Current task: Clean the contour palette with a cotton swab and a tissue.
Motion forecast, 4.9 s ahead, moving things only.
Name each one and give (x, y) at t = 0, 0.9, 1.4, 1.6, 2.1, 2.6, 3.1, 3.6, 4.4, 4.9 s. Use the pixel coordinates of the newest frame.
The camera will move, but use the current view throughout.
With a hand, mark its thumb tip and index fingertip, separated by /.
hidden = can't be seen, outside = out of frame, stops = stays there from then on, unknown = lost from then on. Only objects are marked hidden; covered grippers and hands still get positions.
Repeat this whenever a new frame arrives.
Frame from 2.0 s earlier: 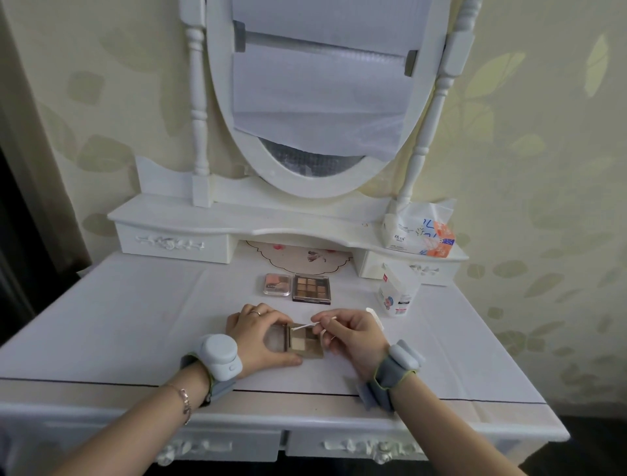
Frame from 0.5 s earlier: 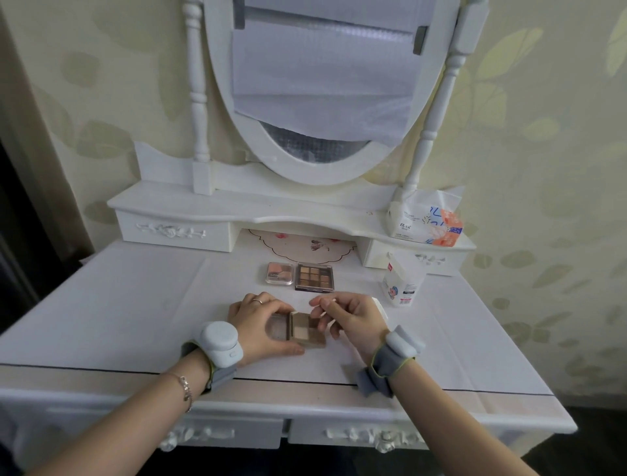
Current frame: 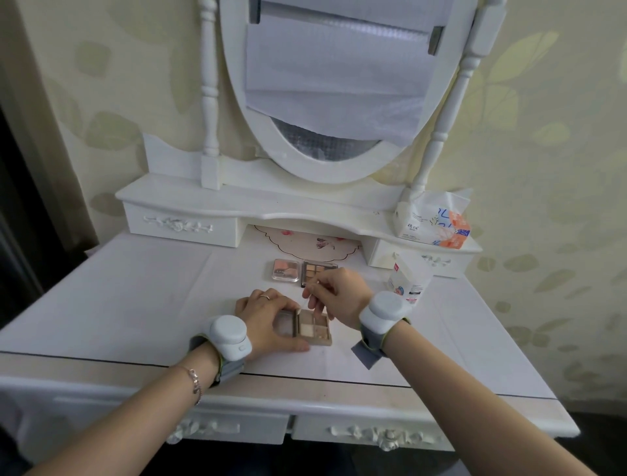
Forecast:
cotton swab: (317, 300) (342, 307) (355, 311) (357, 310) (353, 311) (350, 317) (353, 312) (348, 319) (359, 311) (350, 320)
right hand: (314, 283)/(308, 300) (309, 296)/(305, 315) (356, 313)/(350, 310) (355, 308)/(348, 311) (353, 309)/(345, 311) (352, 310)/(346, 317) (353, 310)/(344, 311) (351, 314)/(343, 320) (358, 308)/(349, 311) (354, 314)/(346, 320)

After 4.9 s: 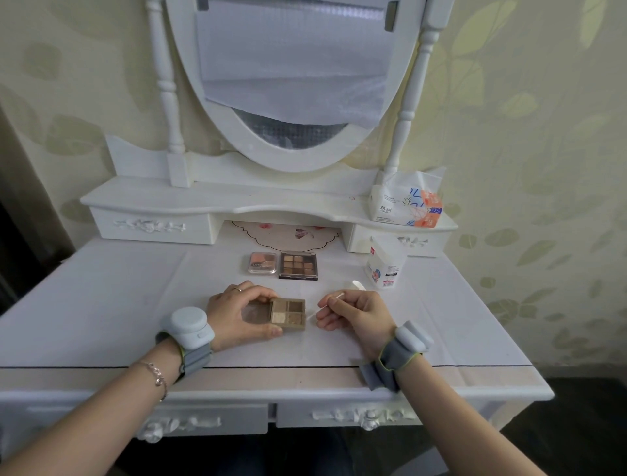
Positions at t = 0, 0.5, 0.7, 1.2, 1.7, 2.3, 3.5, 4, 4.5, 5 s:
cotton swab: (325, 306) (331, 298) (327, 304) (330, 299) (328, 299) (329, 297) (313, 306) stops
left hand: (285, 334)/(287, 292) (285, 335)/(288, 291) (282, 331)/(287, 292) (283, 333)/(288, 295) (285, 334)/(288, 291) (283, 332)/(286, 293) (281, 334)/(278, 302) stops
right hand: (329, 300)/(320, 307) (331, 296)/(321, 300) (328, 299)/(319, 306) (331, 296)/(321, 300) (329, 297)/(318, 299) (330, 295)/(319, 298) (317, 303)/(307, 305) stops

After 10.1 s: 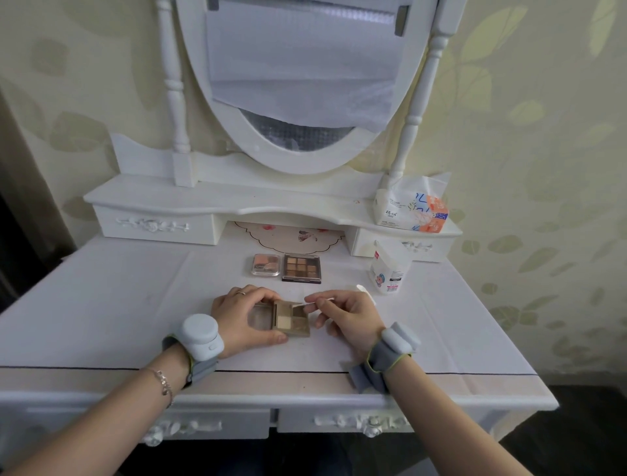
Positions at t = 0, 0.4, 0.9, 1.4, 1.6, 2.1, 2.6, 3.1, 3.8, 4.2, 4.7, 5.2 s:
cotton swab: (313, 302) (315, 315) (313, 316) (319, 317) (313, 319) (323, 310) (317, 307) (322, 315) (307, 300) (296, 302) (293, 310) (296, 318)
left hand: (286, 337)/(285, 300) (285, 338)/(285, 301) (286, 337)/(285, 300) (286, 337)/(285, 300) (286, 337)/(285, 299) (286, 337)/(285, 300) (281, 335)/(298, 295) (271, 318)/(275, 307) (283, 340)/(284, 299) stops
right hand: (317, 300)/(306, 301) (319, 308)/(310, 314) (317, 311)/(306, 318) (324, 312)/(315, 318) (317, 312)/(308, 320) (328, 305)/(319, 312) (315, 293)/(303, 293) (328, 304)/(313, 307) (308, 301)/(303, 302) (297, 297)/(299, 300) (303, 308)/(301, 311) (304, 316)/(303, 320)

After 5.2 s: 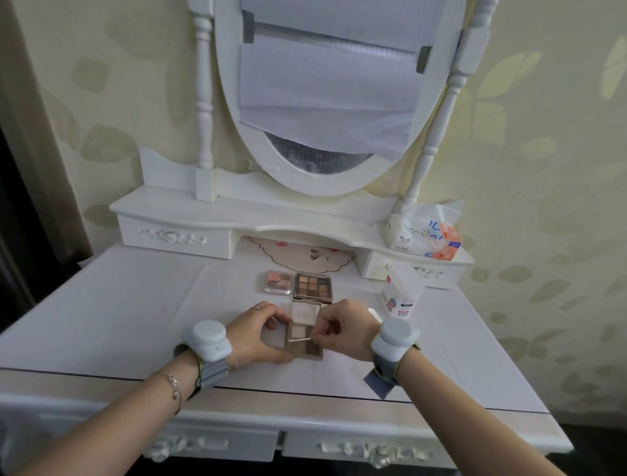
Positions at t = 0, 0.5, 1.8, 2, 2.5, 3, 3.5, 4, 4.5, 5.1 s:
cotton swab: (308, 339) (306, 332) (345, 328) (347, 332) (354, 359) (405, 346) (420, 360) (426, 368) (429, 364) (429, 364)
white tissue: (374, 314) (374, 314) (374, 314) (374, 314) (374, 314) (374, 314) (374, 314) (374, 314) (373, 331) (344, 268)
left hand: (293, 359)/(295, 319) (294, 359)/(295, 319) (293, 356)/(294, 321) (293, 355)/(295, 321) (294, 355)/(297, 321) (294, 359)/(293, 322) (292, 360)/(293, 324) (294, 361)/(294, 323) (296, 346)/(292, 312) (352, 290)/(342, 252)
right hand: (316, 337)/(315, 341) (313, 330)/(311, 333) (345, 330)/(348, 333) (346, 332)/(349, 336) (349, 353)/(351, 355) (389, 334)/(392, 340) (400, 338)/(408, 346) (405, 344)/(416, 358) (373, 318)/(381, 321) (341, 270)/(348, 275)

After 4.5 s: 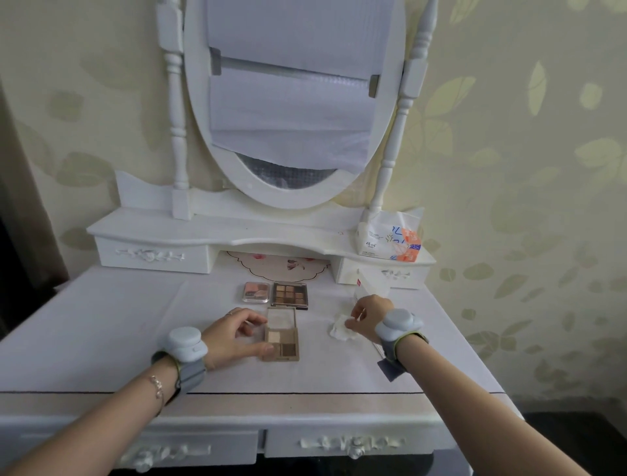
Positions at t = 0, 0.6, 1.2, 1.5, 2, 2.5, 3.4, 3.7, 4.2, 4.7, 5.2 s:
white tissue: (342, 329) (307, 273) (301, 284) (303, 287) (302, 289) (292, 280) (279, 278) (286, 269) (293, 268) (303, 275) (294, 277)
left hand: (273, 348)/(270, 319) (320, 293)/(312, 259) (287, 288)/(300, 262) (290, 292)/(303, 271) (290, 292)/(305, 260) (289, 277)/(286, 270) (282, 277)/(283, 273) (287, 269)/(288, 268) (294, 272)/(290, 280) (306, 282)/(308, 274) (291, 286)/(295, 292)
right hand: (346, 320)/(353, 322) (311, 275)/(316, 279) (322, 289)/(319, 289) (319, 293)/(322, 294) (302, 284)/(309, 288) (305, 275)/(305, 263) (291, 293)/(292, 289) (298, 279)/(302, 284) (300, 282)/(301, 280) (302, 275)/(307, 279) (301, 268)/(305, 273)

